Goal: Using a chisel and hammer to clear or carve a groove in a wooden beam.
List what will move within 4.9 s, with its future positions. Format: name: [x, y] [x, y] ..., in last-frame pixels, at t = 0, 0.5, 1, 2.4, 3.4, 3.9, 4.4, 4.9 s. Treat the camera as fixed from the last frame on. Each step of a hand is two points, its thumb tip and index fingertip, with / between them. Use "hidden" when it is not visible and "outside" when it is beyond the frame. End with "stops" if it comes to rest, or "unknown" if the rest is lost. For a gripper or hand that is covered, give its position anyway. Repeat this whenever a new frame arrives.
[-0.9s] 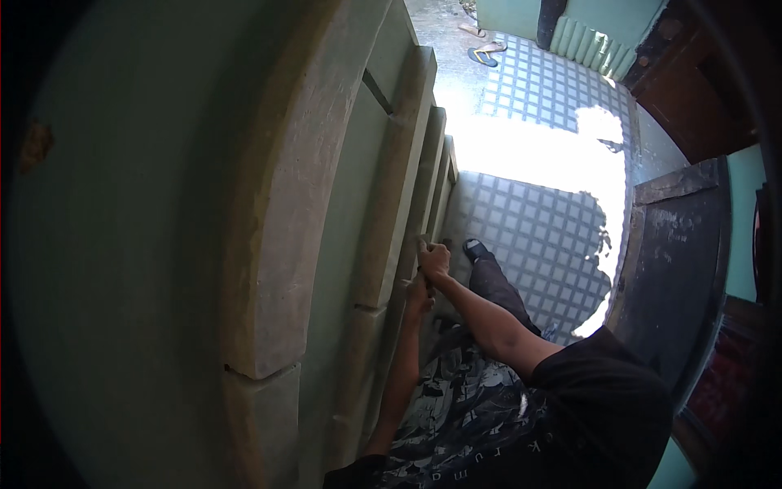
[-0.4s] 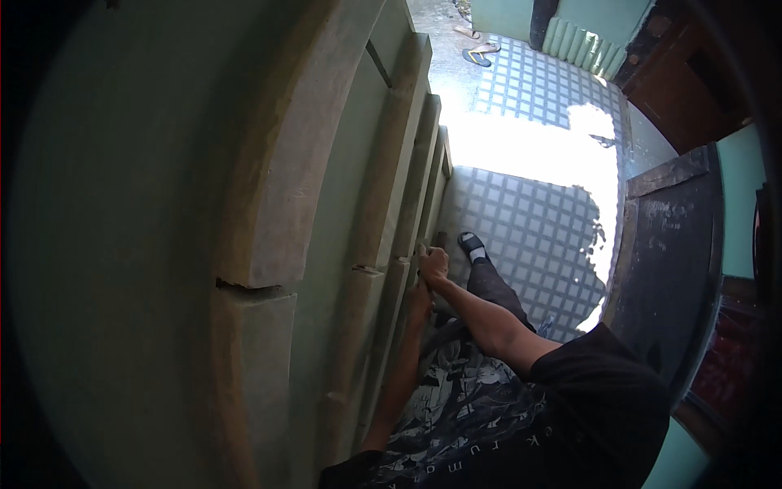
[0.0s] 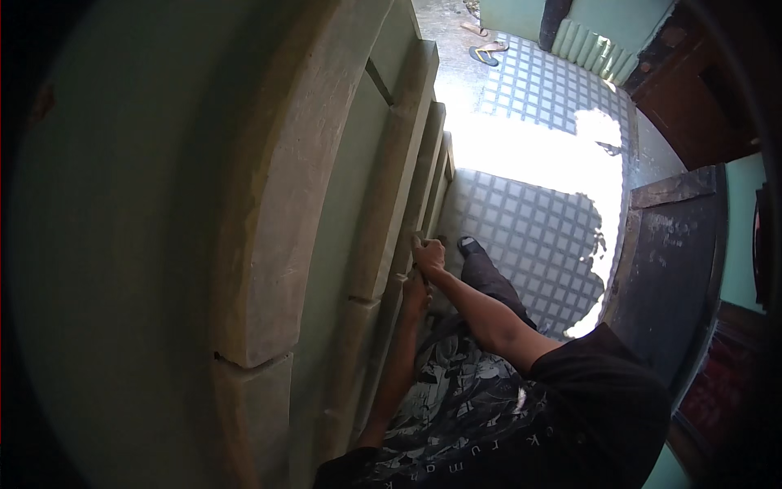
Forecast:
metal chisel: [423, 281] [422, 269] [421, 286] [416, 287] [420, 281] [420, 269] [424, 248] [420, 271]
small hammer: [418, 242] [418, 233] [419, 247] [416, 249] [418, 243] [420, 227] [424, 213] [420, 235]
left hand: [416, 262]/[426, 282] [415, 255]/[426, 275] [414, 271]/[423, 291] [408, 268]/[417, 283] [413, 265]/[420, 284] [413, 252]/[421, 272] [415, 234]/[426, 255] [411, 254]/[423, 274]
right hand: [415, 236]/[417, 246] [413, 229]/[416, 238] [414, 244]/[421, 250] [413, 244]/[419, 251] [415, 238]/[417, 249] [417, 224]/[419, 233] [421, 208]/[422, 218] [416, 229]/[419, 237]

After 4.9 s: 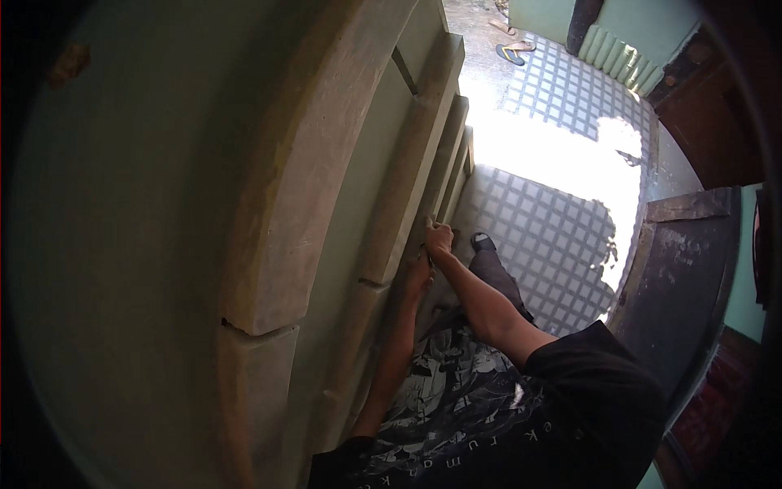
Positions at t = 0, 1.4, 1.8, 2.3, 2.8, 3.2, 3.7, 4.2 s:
metal chisel: [429, 262] [438, 245] [432, 261] [439, 231] [442, 233] [436, 263] [436, 248] [446, 224]
small hammer: [431, 225] [441, 209] [435, 224] [443, 194] [445, 199] [437, 227] [440, 212] [448, 190]
left hand: [421, 244]/[431, 265] [433, 227]/[440, 250] [427, 245]/[433, 269] [433, 214]/[441, 231] [439, 218]/[445, 242] [430, 248]/[439, 271] [432, 232]/[439, 256] [441, 213]/[449, 236]
right hand: [428, 219]/[430, 227] [436, 204]/[439, 213] [431, 221]/[435, 228] [441, 189]/[443, 198] [440, 193]/[444, 206] [434, 223]/[439, 233] [434, 207]/[437, 220] [442, 186]/[445, 197]

